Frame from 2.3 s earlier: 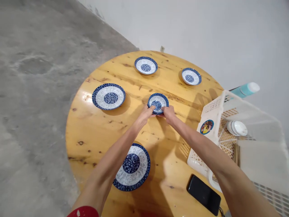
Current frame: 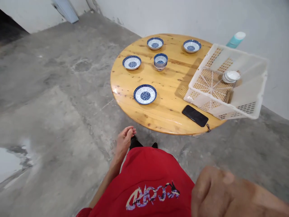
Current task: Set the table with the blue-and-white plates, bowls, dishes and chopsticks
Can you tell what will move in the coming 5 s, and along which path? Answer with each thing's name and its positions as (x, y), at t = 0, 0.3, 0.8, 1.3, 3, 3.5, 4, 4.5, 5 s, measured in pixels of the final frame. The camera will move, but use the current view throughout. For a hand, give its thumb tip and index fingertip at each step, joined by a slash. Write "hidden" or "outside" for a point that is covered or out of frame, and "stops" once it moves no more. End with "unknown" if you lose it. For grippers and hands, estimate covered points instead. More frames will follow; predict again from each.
blue-and-white bowl: (161, 60) (161, 60) (161, 60) (161, 60) (161, 60) (159, 60) (159, 59) (145, 91) (144, 94)
left hand: (132, 129)/(134, 128) (116, 132)/(118, 131) (85, 132)/(89, 132) (67, 128)/(73, 128) (141, 50)/(142, 54) (158, 53)/(156, 54) (154, 53)/(155, 55) (144, 84)/(146, 85) (143, 86)/(145, 88)

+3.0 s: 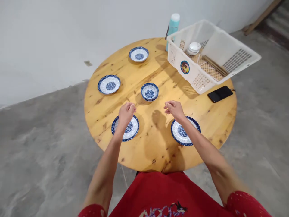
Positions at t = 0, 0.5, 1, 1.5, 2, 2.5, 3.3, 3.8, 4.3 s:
blue-and-white bowl: (149, 92) (149, 91) (159, 91) (189, 127) (187, 129) stops
blue-and-white bowl: hidden hidden (150, 90) (150, 90) (150, 90) (150, 90) (150, 90) (125, 125) (124, 126)
left hand: (133, 105)/(135, 107) (143, 88)/(141, 92) (153, 93)/(153, 92) (180, 124)/(180, 123) (180, 126)/(180, 125) (146, 94)/(145, 93) (139, 89)/(140, 91) (116, 123)/(115, 127) (116, 124)/(115, 127)
right hand: (163, 103)/(165, 105) (157, 93)/(158, 93) (168, 95)/(169, 95) (199, 134)/(199, 132) (196, 136)/(197, 134) (187, 114)/(186, 114) (159, 89)/(160, 95) (133, 124)/(136, 128) (132, 125)/(135, 129)

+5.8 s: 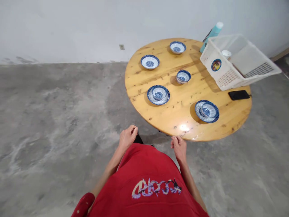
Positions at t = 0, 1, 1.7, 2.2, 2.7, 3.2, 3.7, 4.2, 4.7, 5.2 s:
blue-and-white bowl: (183, 77) (183, 77) (183, 77) (183, 77) (181, 71) (149, 62) (149, 62) (148, 61) stops
left hand: (135, 129)/(136, 133) (102, 86)/(104, 89) (138, 65)/(137, 69) (172, 67)/(173, 70) (174, 58)/(178, 60) (149, 53)/(147, 55) (148, 54)/(149, 58) (147, 55)/(147, 58) (147, 54)/(148, 57) (140, 43)/(140, 48)
right hand: (173, 137)/(171, 142) (132, 94)/(130, 98) (183, 80)/(181, 83) (184, 81)/(184, 82) (181, 73)/(182, 76) (151, 63)/(150, 64) (148, 62)/(149, 63) (147, 61)/(147, 62) (147, 61)/(147, 63) (136, 61)/(137, 65)

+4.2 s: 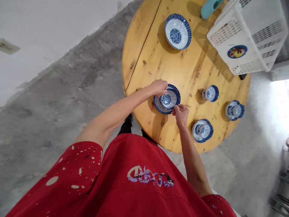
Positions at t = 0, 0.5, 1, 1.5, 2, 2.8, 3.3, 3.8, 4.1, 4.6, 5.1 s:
blue-and-white bowl: (211, 93) (211, 93) (211, 93) (211, 93) (211, 93) (211, 93) (211, 93) (204, 86) (196, 57) (181, 29) (179, 27)
left hand: (164, 92)/(163, 93) (165, 92)/(164, 92) (146, 84)/(145, 88) (110, 122)/(110, 124) (97, 95)/(99, 97) (124, 60)/(125, 65) (165, 62)/(161, 67) (190, 71)/(187, 72) (192, 50)/(187, 55) (180, 19)/(176, 25) (179, 20)/(178, 25)
right hand: (175, 105)/(177, 106) (176, 106)/(176, 107) (175, 124)/(174, 125) (163, 132)/(161, 132) (146, 114)/(144, 115) (169, 91)/(167, 94) (206, 98)/(204, 97) (200, 92)/(199, 90) (195, 65)/(192, 66) (181, 40)/(180, 40) (179, 37)/(179, 38)

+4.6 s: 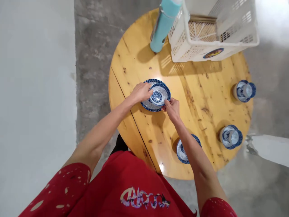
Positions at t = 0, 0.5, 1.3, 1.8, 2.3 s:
left hand: (152, 90)/(151, 93) (150, 88)/(151, 88) (149, 86)/(151, 85) (143, 84)/(142, 85) (152, 130)/(156, 128)
right hand: (165, 101)/(164, 103) (161, 100)/(163, 103) (163, 100)/(163, 102) (172, 102)/(171, 103) (156, 155)/(152, 153)

